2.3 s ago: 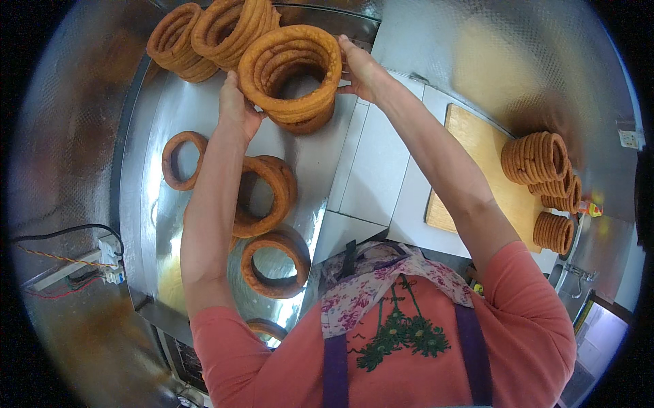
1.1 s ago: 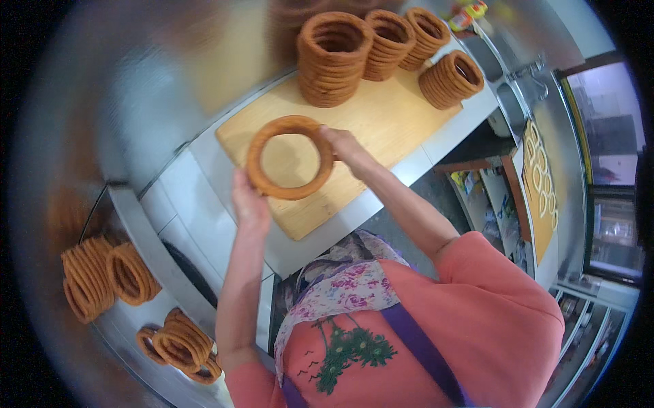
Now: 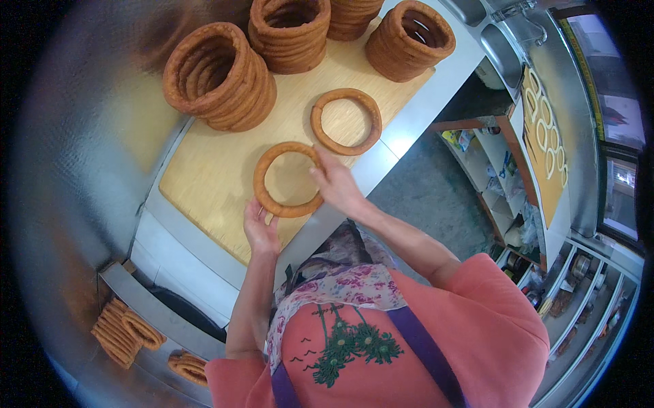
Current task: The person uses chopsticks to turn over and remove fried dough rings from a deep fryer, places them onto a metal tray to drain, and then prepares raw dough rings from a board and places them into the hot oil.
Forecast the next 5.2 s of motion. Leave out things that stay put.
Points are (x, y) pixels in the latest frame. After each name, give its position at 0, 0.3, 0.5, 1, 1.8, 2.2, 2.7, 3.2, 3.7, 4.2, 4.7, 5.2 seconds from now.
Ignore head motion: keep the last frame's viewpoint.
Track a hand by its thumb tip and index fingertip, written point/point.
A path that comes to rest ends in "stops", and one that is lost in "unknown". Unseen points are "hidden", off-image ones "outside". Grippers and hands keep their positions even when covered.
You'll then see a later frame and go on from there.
fried dough ring: (345, 120) (345, 120) (342, 121) (281, 185) (309, 150) (337, 115) (337, 115) (337, 115) (337, 115) (337, 115) hidden hidden
fried dough ring: (289, 180) (285, 185) (285, 185) (285, 185) (311, 151) (336, 121) (336, 121) (336, 121) (336, 121) (336, 121) hidden hidden
short stack of fried rings: (143, 329) (143, 329) (143, 329) (143, 329) (143, 329) (143, 329) (143, 329) (148, 319) (130, 336) (221, 238) (353, 99) (348, 99)
left hand: (247, 200)/(259, 190) (258, 170)/(257, 160) (299, 109)/(304, 113) (230, 210)/(251, 202) (271, 165)/(281, 155) (298, 124)/(297, 120) (149, 365)/(150, 354) (149, 343)/(151, 326) (135, 358)/(134, 343) (183, 268)/(194, 246) (307, 74)/(316, 84) (291, 81)/(297, 87)
right hand: (316, 165)/(318, 145) (373, 139)/(380, 126) (379, 121)/(377, 118) (318, 164)/(316, 153) (354, 124)/(346, 127) (400, 91)/(398, 86) (122, 308)/(124, 286) (121, 305)/(132, 301) (104, 324)/(112, 313) (228, 196)/(230, 196) (410, 88)/(386, 91) (411, 95)/(391, 98)

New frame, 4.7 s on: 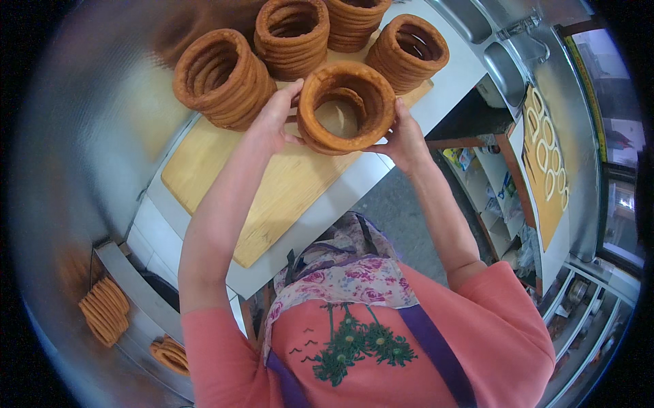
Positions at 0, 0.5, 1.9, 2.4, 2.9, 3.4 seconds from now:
short stack of fried rings: (345, 107) (342, 108) (340, 110) (342, 107) (356, 88) (356, 88)
left hand: (302, 81)/(312, 91) (289, 87)/(296, 94) (297, 150)/(292, 139) (301, 135)/(292, 127) (304, 124)/(310, 121) (246, 213)/(247, 204)
right hand: (399, 99)/(379, 102) (402, 107)/(385, 110) (384, 59)/(358, 65) (399, 86)/(378, 79) (374, 150)/(365, 150) (279, 133)/(289, 111)

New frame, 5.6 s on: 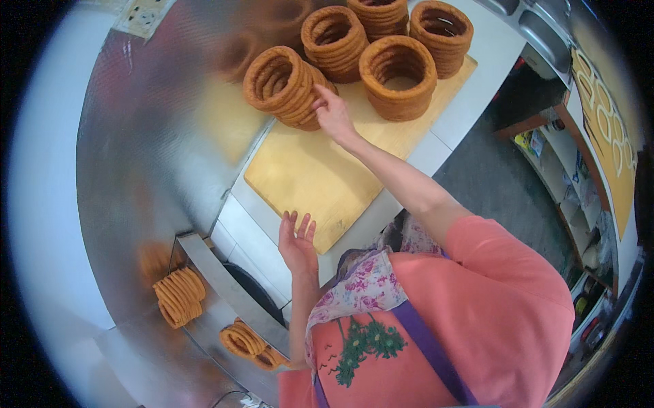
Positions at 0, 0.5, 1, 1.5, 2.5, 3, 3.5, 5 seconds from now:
fried dough ring: (273, 78) (271, 75) (393, 54) (402, 59) stops
stack of teardrop-shaped fried rings: (182, 294) (182, 294) (182, 294) (182, 294) (182, 294) (183, 286) (188, 293) (261, 146)
left hand: (284, 219)/(286, 209) (230, 105)/(244, 100) (344, 75)/(356, 69) (356, 85)/(356, 83) (193, 322)/(199, 316) (190, 299)/(192, 290) (182, 304)/(185, 295) (172, 278)/(170, 271)
right hand: (320, 105)/(317, 84) (290, 61)/(299, 47) (423, 51)/(431, 40) (449, 68)/(453, 62) (200, 249)/(208, 242) (180, 268)/(190, 265) (181, 268)/(186, 277) (298, 198)/(303, 200)

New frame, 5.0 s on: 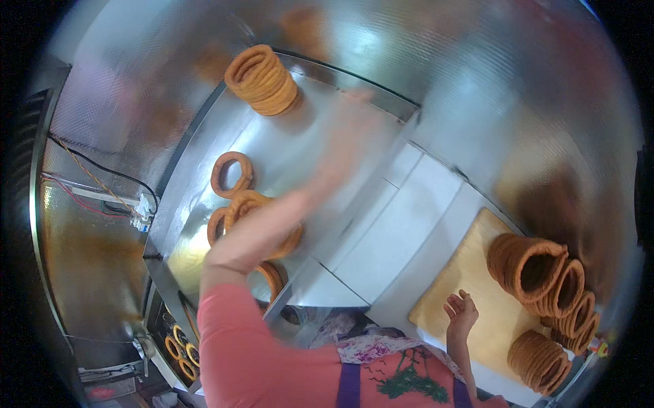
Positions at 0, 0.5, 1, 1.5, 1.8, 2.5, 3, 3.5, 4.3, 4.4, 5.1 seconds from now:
tall stack of round fried rings: (262, 81) (268, 82) (323, 101) (310, 105) (419, 243) (514, 332) (520, 339) stops
small stack of fried rings: (264, 223) (264, 223) (264, 223) (264, 223) (264, 223) (264, 223) (264, 223) (264, 223) (304, 188) (315, 180) (315, 180)
left hand: (360, 118)/(364, 103) (228, 84)/(244, 83) (268, 96)/(285, 102) (280, 104)/(295, 105) (363, 214)/(372, 203) (510, 304)/(505, 303) (500, 312)/(495, 305) (319, 377)/(326, 362) (249, 388)/(254, 380) (237, 390)/(244, 381) (203, 392)/(205, 379)
right hand: (471, 293)/(463, 288) (345, 133)/(350, 129) (340, 87)/(346, 99) (372, 109)/(363, 113) (482, 269)/(465, 247) (516, 352)/(511, 340) (471, 345)/(466, 344) (349, 344)/(345, 334) (269, 222)/(267, 217) (244, 250)/(241, 246) (183, 356)/(182, 353)

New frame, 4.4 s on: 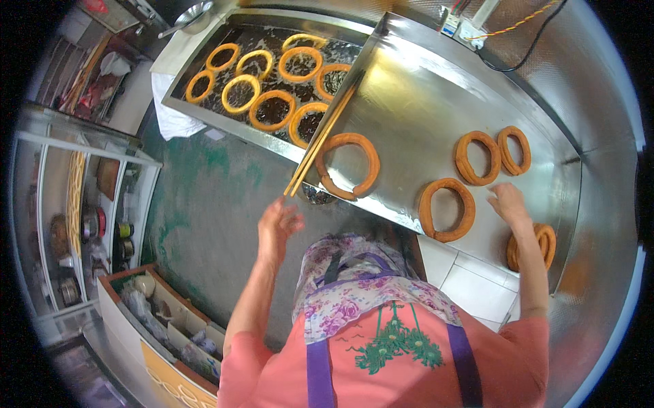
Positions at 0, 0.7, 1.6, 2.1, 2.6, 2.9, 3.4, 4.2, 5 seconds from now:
long wooden chopsticks: (321, 140) (341, 106) (235, 75) (265, 59) (255, 50) (227, 79) (303, 48) (300, 48) (313, 36)
pale yellow dough ring: (240, 94) (240, 94) (240, 94) (240, 94) (240, 94) (234, 89) (226, 85) stops
pale yellow dough ring: (254, 65) (254, 65) (254, 65) (254, 68) (261, 41) stops
pale teardrop-shaped dough ring: (305, 44) (305, 44) (305, 44) (305, 44) (305, 44) (305, 44) (305, 44) (305, 44) (288, 40)
golden dough ring: (299, 64) (299, 64) (299, 64) (299, 64) (299, 64) (299, 64) (297, 60) (270, 67) (271, 64)
left hand: (282, 206)/(286, 201) (268, 166)/(287, 158) (173, 166)/(181, 166) (172, 141)/(179, 142) (172, 113)/(178, 115) (171, 110)/(179, 112) (176, 112)/(183, 114) (183, 110)/(191, 113) (184, 107)/(191, 110)
right hand: (490, 198)/(490, 191) (323, 113)/(325, 109) (222, 68)/(228, 69) (262, 47)/(267, 49) (251, 35)/(256, 40) (226, 64)/(229, 69) (298, 32)/(304, 38) (302, 28)/(304, 36) (310, 24)/(313, 26)

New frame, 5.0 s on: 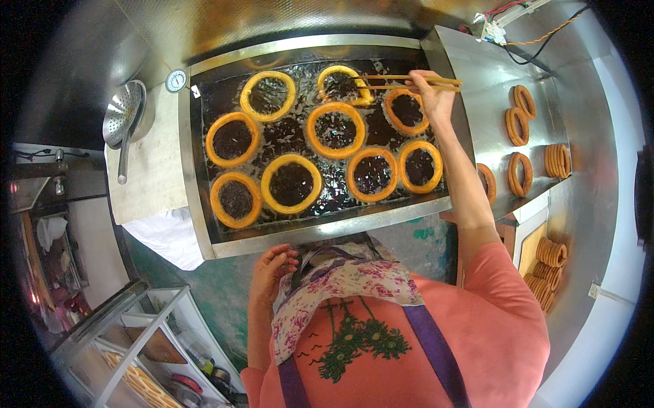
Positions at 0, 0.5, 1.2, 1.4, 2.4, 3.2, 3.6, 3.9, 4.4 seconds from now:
long wooden chopsticks: (407, 83) (408, 132) (405, 98) (395, 102) (355, 167) (376, 145) (361, 147) (355, 144) (417, 175)
pale yellow dough ring: (291, 184) (291, 184) (291, 184) (291, 184) (287, 182) (299, 166) (309, 157) (301, 153) (320, 159)
pale teardrop-shaped dough ring: (343, 87) (356, 90) (369, 89) (375, 81) stops
left hand: (284, 254)/(288, 246) (285, 251)/(289, 243) (272, 264)/(276, 256) (268, 261)/(272, 253) (283, 264)/(287, 255) (284, 261)/(289, 253) (287, 266)/(290, 258) (294, 269)/(296, 260) (316, 259)/(319, 250)
right hand: (416, 74)/(415, 74) (415, 119)/(415, 121) (439, 85)/(436, 87) (410, 84)/(408, 87) (364, 152)/(361, 153) (387, 132)/(385, 134) (385, 135)/(382, 138) (386, 131)/(381, 134) (448, 163)/(443, 162)

